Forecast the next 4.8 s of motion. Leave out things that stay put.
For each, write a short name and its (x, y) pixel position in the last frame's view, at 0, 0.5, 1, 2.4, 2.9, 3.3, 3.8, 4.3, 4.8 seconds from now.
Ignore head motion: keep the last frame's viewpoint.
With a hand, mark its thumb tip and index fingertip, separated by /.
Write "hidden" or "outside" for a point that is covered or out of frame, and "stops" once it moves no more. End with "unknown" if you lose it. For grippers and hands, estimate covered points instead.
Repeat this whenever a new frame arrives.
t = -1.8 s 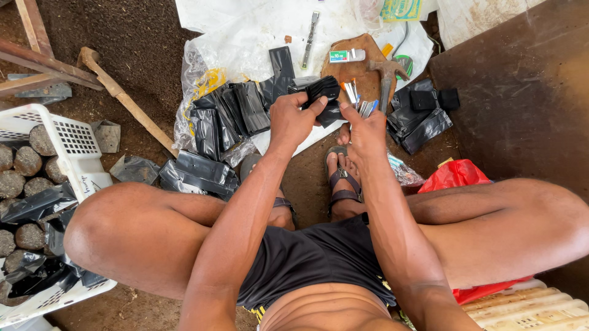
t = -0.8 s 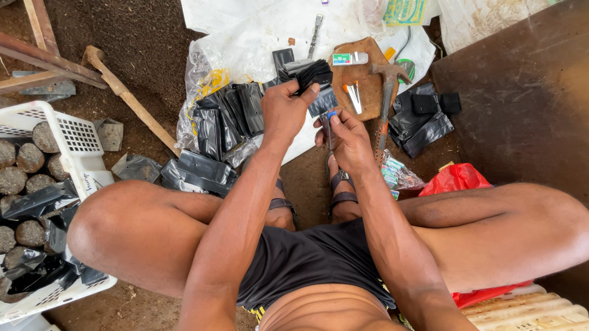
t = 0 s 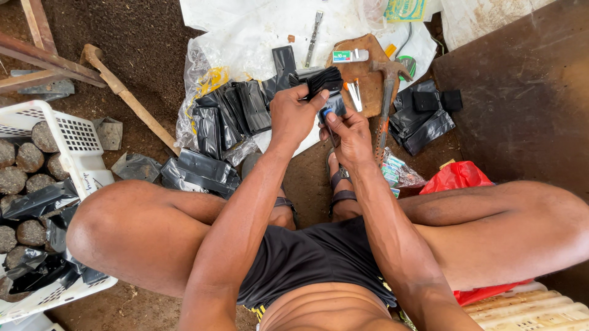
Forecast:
stack of folded black plastic bags: (321, 84) (322, 84) (322, 85) (323, 96) (322, 115) (321, 121) (315, 104) (306, 81) (308, 80)
small blue and metal stapler: (330, 127) (341, 120) (341, 121) (363, 113) (347, 124) (354, 122) (350, 126) (335, 127) (328, 129)
left hand: (325, 93)/(321, 95) (326, 92)/(322, 93) (326, 95)/(322, 95) (326, 98)/(322, 104) (326, 117)/(322, 125) (323, 124)/(321, 129) (318, 110)/(316, 110) (310, 93)/(307, 96) (312, 93)/(308, 94)
right hand: (329, 115)/(325, 113) (346, 109)/(338, 112) (344, 108)/(340, 111) (340, 110)/(344, 110) (339, 121)/(349, 124) (336, 122)/(337, 131) (327, 125)/(337, 123) (346, 120)/(324, 119) (335, 119)/(324, 118)

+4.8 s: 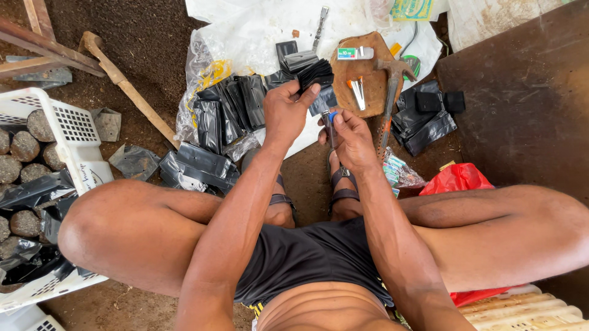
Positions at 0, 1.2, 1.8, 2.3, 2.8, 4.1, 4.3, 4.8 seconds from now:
stack of folded black plastic bags: (312, 75) (325, 85) (321, 83) (321, 83) (326, 90) (320, 94) stops
small blue and metal stapler: (331, 126) (331, 124) (340, 119) (348, 117) (368, 111) (360, 108) (362, 109) (362, 117)
left hand: (316, 89)/(312, 89) (329, 96)/(325, 98) (324, 95)/(320, 95) (325, 93)/(322, 90) (324, 112)/(328, 102) (325, 100)/(319, 108) (326, 98)/(320, 101) (324, 98)/(318, 105)
right hand: (339, 116)/(327, 114) (331, 114)/(326, 116) (345, 108)/(337, 110) (360, 108)/(345, 107) (346, 107)/(348, 103) (341, 103)/(348, 112) (341, 106)/(342, 111) (333, 116)/(346, 117)

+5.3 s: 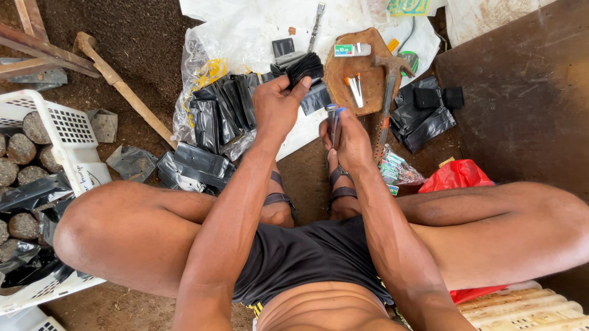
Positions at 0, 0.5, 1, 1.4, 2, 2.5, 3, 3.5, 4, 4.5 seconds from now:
stack of folded black plastic bags: (303, 71) (314, 77) (317, 80) (318, 81) (316, 81) (316, 81) (321, 88) (319, 92) stops
small blue and metal stapler: (335, 123) (327, 125) (327, 124) (328, 124) (336, 120) (357, 113) (368, 107) (364, 111) (358, 112) (356, 113)
left hand: (308, 80)/(302, 89) (319, 88)/(312, 92) (321, 91)/(315, 97) (321, 93)/(316, 98) (320, 90)/(316, 92) (321, 91)/(316, 92) (323, 109)/(323, 103) (315, 88)/(316, 100) (318, 91)/(318, 103) (323, 98)/(314, 111)
right hand: (343, 109)/(327, 109) (330, 117)/(321, 116) (327, 117)/(321, 115) (328, 116)/(323, 116) (340, 111)/(332, 110) (337, 111)/(341, 109) (343, 104)/(340, 95) (336, 108)/(342, 112) (338, 105)/(344, 109) (330, 106)/(332, 110)

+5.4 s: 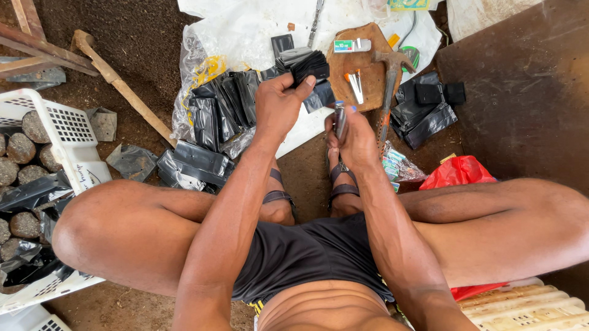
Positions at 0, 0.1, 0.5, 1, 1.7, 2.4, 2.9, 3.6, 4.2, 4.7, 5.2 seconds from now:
stack of folded black plastic bags: (308, 69) (308, 69) (315, 74) (319, 78) (318, 78) (324, 87) (317, 89) (318, 90) (313, 81) (304, 71) (314, 77)
small blue and metal stapler: (341, 120) (335, 122) (326, 122) (328, 120) (337, 116) (365, 109) (364, 106) (359, 106) (355, 113) (334, 121) (326, 121)
left hand: (313, 80)/(309, 84) (311, 79)/(308, 85) (318, 84)/(313, 94) (324, 89)/(319, 98) (320, 88)/(317, 94) (324, 97)/(322, 97) (317, 90)/(317, 96) (322, 94)/(316, 101) (318, 91)/(313, 95) (311, 82)/(305, 88) (319, 88)/(313, 94)
right hand: (350, 109)/(332, 111) (347, 106)/(330, 109) (332, 111)/(322, 113) (328, 110)/(323, 112) (343, 106)/(335, 107) (341, 106)/(342, 105) (331, 112)/(344, 105) (342, 97)/(349, 110) (326, 113)/(335, 110) (341, 108)/(328, 106) (331, 112)/(323, 113)

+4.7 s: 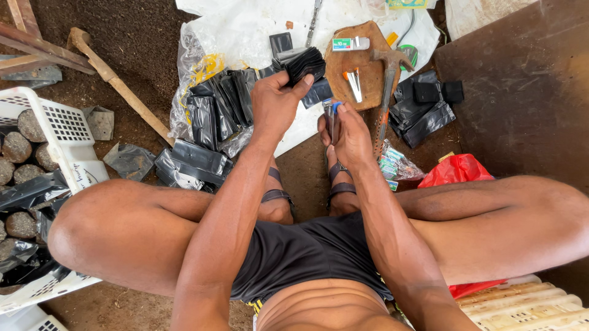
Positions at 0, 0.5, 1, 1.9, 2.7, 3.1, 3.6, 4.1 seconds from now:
stack of folded black plastic bags: (304, 68) (313, 75) (316, 76) (316, 77) (323, 86) (318, 85) stops
small blue and metal stapler: (333, 119) (326, 119) (325, 120) (336, 114) (367, 106) stops
left hand: (310, 79)/(304, 85) (318, 86)/(312, 92) (321, 87)/(315, 96) (321, 88)/(312, 101) (320, 105)/(322, 101) (318, 86)/(320, 93) (324, 93)/(319, 103) (325, 94)/(316, 104)
right hand: (341, 105)/(328, 104) (331, 110)/(322, 111) (329, 111)/(323, 112) (341, 106)/(333, 102) (341, 101)/(345, 101) (337, 104)/(348, 98) (338, 103)/(343, 105) (339, 100)/(342, 106)

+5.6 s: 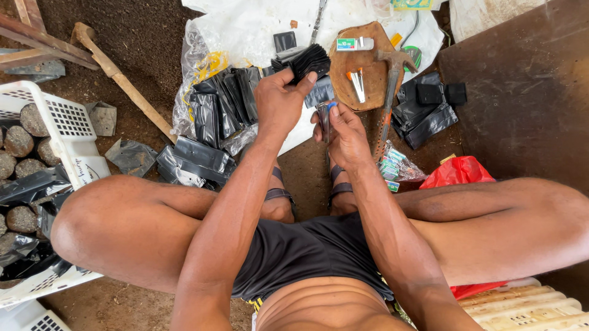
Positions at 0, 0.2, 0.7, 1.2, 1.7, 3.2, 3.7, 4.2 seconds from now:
stack of folded black plastic bags: (308, 65) (313, 70) (310, 67) (307, 68) (306, 66) (310, 72) (316, 75) (304, 60)
small blue and metal stapler: (327, 118) (326, 118) (331, 117) (334, 116) (327, 120) (346, 109) (348, 105) (331, 115)
left hand: (314, 75)/(305, 84) (318, 82)/(312, 89) (315, 78)/(309, 87) (312, 77)/(307, 83) (312, 77)/(305, 88) (316, 80)/(308, 88) (322, 84)/(314, 92) (311, 70)/(302, 82)
right hand: (335, 108)/(323, 109) (333, 109)/(320, 105) (343, 106)/(329, 108) (346, 107)/(336, 100) (334, 112)/(324, 107) (343, 101)/(341, 118) (331, 102)/(336, 113) (345, 105)/(319, 103)

